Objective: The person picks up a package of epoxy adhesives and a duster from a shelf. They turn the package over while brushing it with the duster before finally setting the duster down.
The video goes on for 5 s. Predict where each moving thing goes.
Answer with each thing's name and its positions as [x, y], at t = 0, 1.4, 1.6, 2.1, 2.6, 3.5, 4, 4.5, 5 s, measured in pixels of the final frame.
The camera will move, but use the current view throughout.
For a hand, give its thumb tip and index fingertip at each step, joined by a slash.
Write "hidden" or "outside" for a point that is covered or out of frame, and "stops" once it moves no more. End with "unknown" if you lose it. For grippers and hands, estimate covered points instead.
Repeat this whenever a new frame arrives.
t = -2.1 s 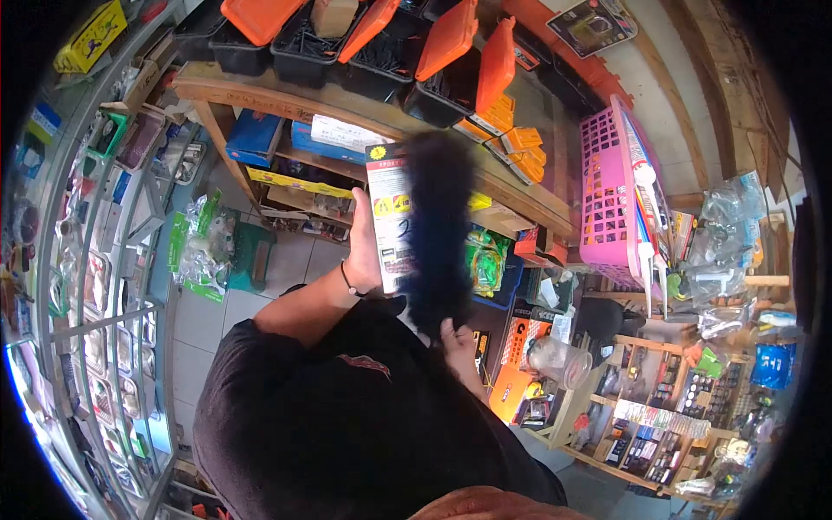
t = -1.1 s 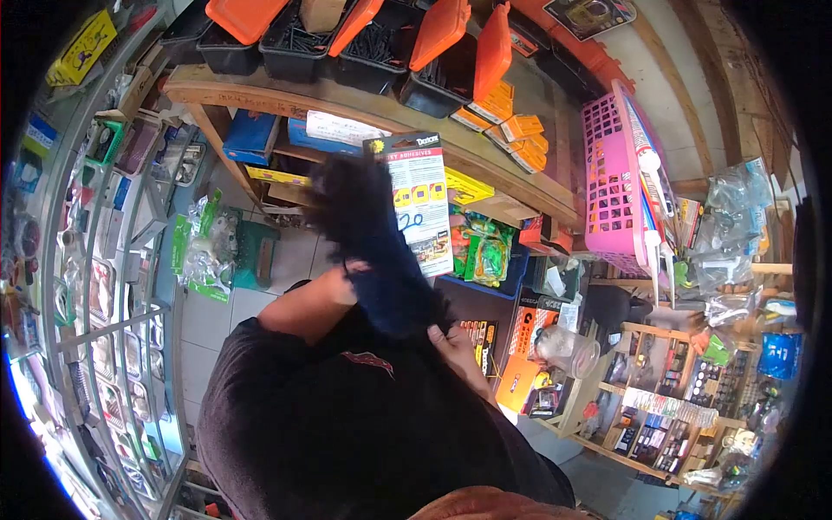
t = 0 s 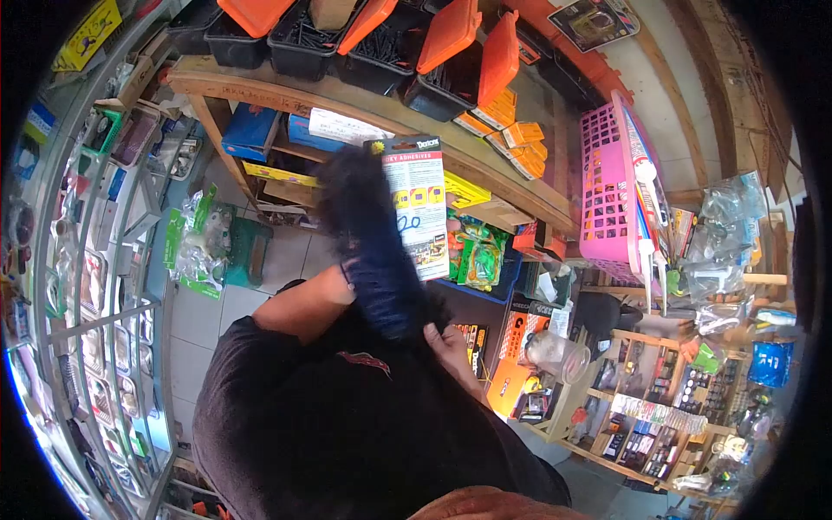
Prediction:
epoxy adhesive package: [411, 209] [419, 218] [411, 222] [416, 217] [396, 222] [418, 222] [412, 222] [398, 222] [401, 218]
dark feather duster: [380, 250] [398, 248] [373, 261] [399, 247] [429, 238] [381, 255] [411, 243] [443, 232] [453, 228]
left hand: [366, 184]/[441, 192] [375, 192]/[440, 198] [376, 197]/[438, 195] [370, 193]/[435, 197] [364, 189]/[440, 191] [388, 195]/[446, 199] [374, 188]/[436, 191] [367, 190]/[426, 190] [358, 186]/[428, 184]
right hand: [426, 322]/[427, 339] [436, 322]/[435, 348] [429, 332]/[438, 355] [431, 322]/[422, 339] [432, 322]/[423, 340] [428, 330]/[421, 341] [436, 320]/[429, 343] [446, 313]/[437, 340] [439, 314]/[427, 331]

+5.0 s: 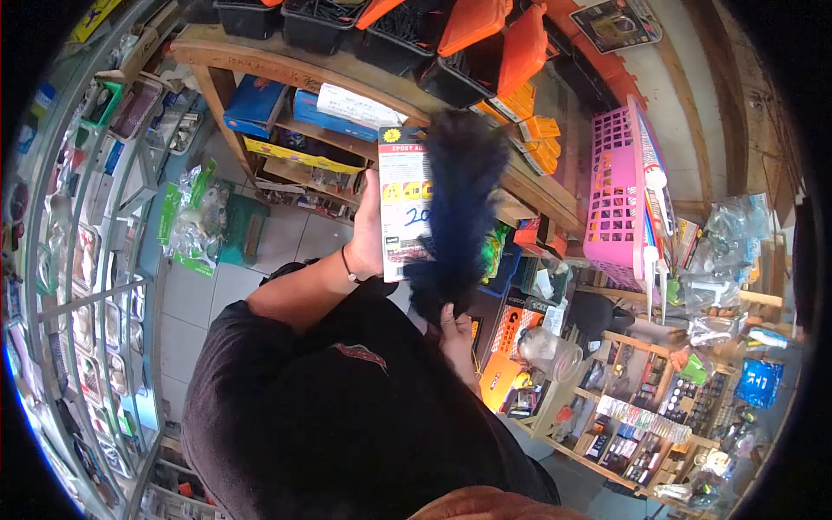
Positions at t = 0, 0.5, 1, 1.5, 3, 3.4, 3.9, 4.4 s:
epoxy adhesive package: [410, 204] [408, 198] [409, 193] [403, 197] [555, 221] [487, 239] [527, 230] [571, 239]
dark feather duster: [459, 218] [416, 218] [374, 230] [368, 239] [456, 228] [466, 225] [500, 225] [471, 238]
left hand: [366, 168]/[440, 171] [358, 162]/[442, 167] [363, 160]/[439, 167] [363, 173]/[435, 181] [534, 209]/[565, 213] [476, 200]/[522, 198] [523, 205]/[557, 203] [578, 231]/[578, 224]
right hand: [439, 306]/[426, 322] [424, 308]/[425, 332] [422, 305]/[416, 319] [416, 316]/[408, 328] [483, 305]/[472, 322] [477, 308]/[468, 318] [500, 304]/[485, 312] [500, 312]/[490, 314]

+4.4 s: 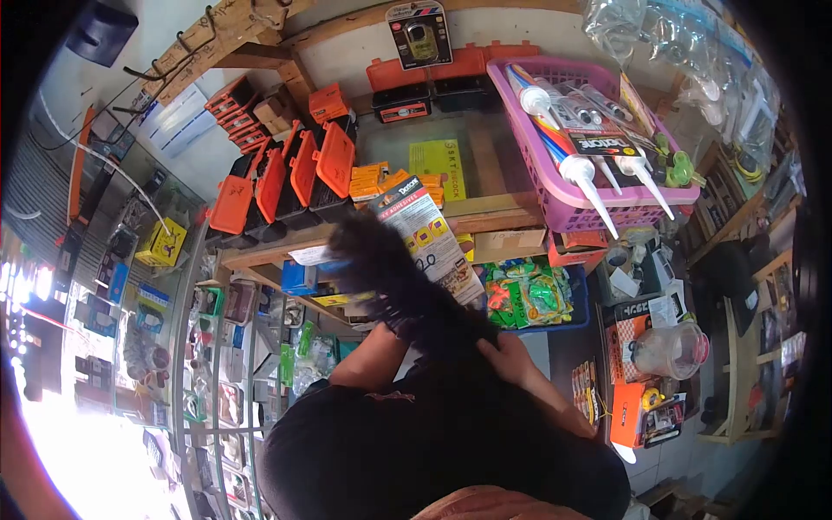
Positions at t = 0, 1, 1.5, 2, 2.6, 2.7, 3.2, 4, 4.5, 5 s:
epoxy adhesive package: [422, 244] [396, 241] [423, 221] [401, 247] [398, 255] [417, 233] [398, 255] [414, 247] [428, 234] [413, 242]
dark feather duster: [410, 292] [449, 237] [404, 272] [441, 257] [433, 259] [397, 278] [417, 268] [458, 248] [404, 275] [424, 265]
left hand: [390, 240]/[447, 225] [350, 237]/[398, 206] [382, 218]/[430, 194] [363, 226]/[421, 199] [367, 226]/[425, 201] [376, 225]/[429, 204] [365, 231]/[407, 208] [381, 227]/[426, 208] [398, 228]/[436, 212] [378, 225]/[430, 207]
right hand: [480, 339]/[488, 347] [481, 311]/[484, 330] [474, 335]/[479, 345] [490, 343]/[483, 343] [477, 343]/[471, 345] [473, 345]/[472, 349] [467, 343]/[470, 357] [481, 337]/[486, 354] stops

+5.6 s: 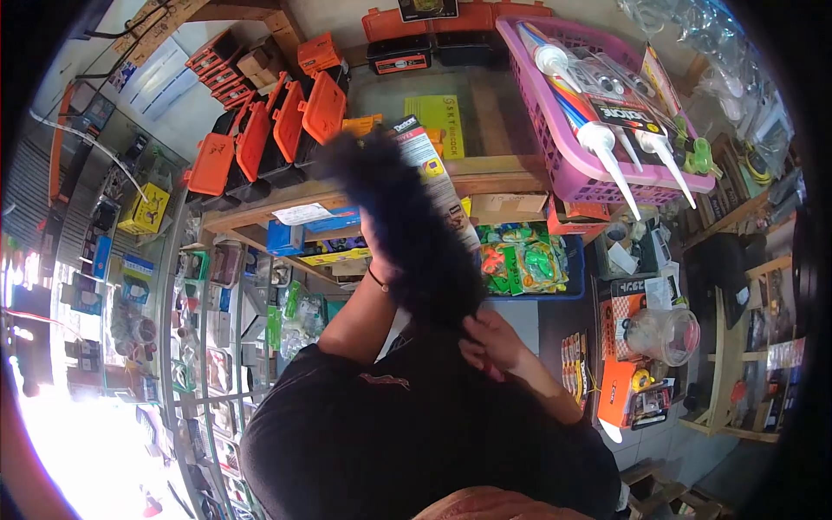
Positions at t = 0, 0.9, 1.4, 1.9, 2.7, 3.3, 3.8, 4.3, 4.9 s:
epoxy adhesive package: [424, 190] [419, 194] [419, 208] [345, 216] [338, 207] [315, 243] [330, 237] [325, 243] [341, 233]
dark feather duster: [408, 231] [396, 245] [430, 233] [407, 207] [354, 247] [370, 240] [338, 281] [371, 239] [367, 255]
left hand: [366, 184]/[421, 164] [375, 188]/[426, 167] [373, 190]/[425, 169] [306, 205]/[347, 177] [292, 210]/[335, 178] [295, 225]/[334, 200] [296, 230]/[347, 205] [301, 220]/[337, 194] [305, 217]/[340, 193]
right hand: [471, 311]/[480, 327] [473, 314]/[482, 331] [478, 318]/[482, 332] [431, 305]/[439, 320] [421, 320]/[427, 338] [405, 330]/[413, 350] [405, 334]/[408, 353] [409, 320]/[416, 336] [413, 322]/[419, 340]

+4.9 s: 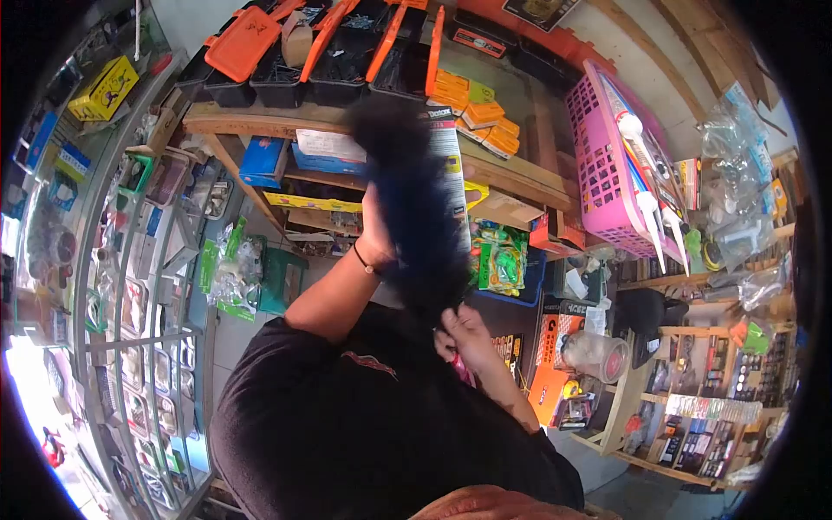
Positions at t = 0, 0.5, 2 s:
epoxy adhesive package: [426, 188] [425, 198] [390, 227]
dark feather duster: [416, 218] [473, 210] [560, 150]
left hand: [384, 153]/[445, 145] [391, 162]/[451, 156] [342, 200]/[413, 194]
right hand: [455, 303]/[455, 322] [465, 304]/[467, 325] [554, 210]/[559, 198]

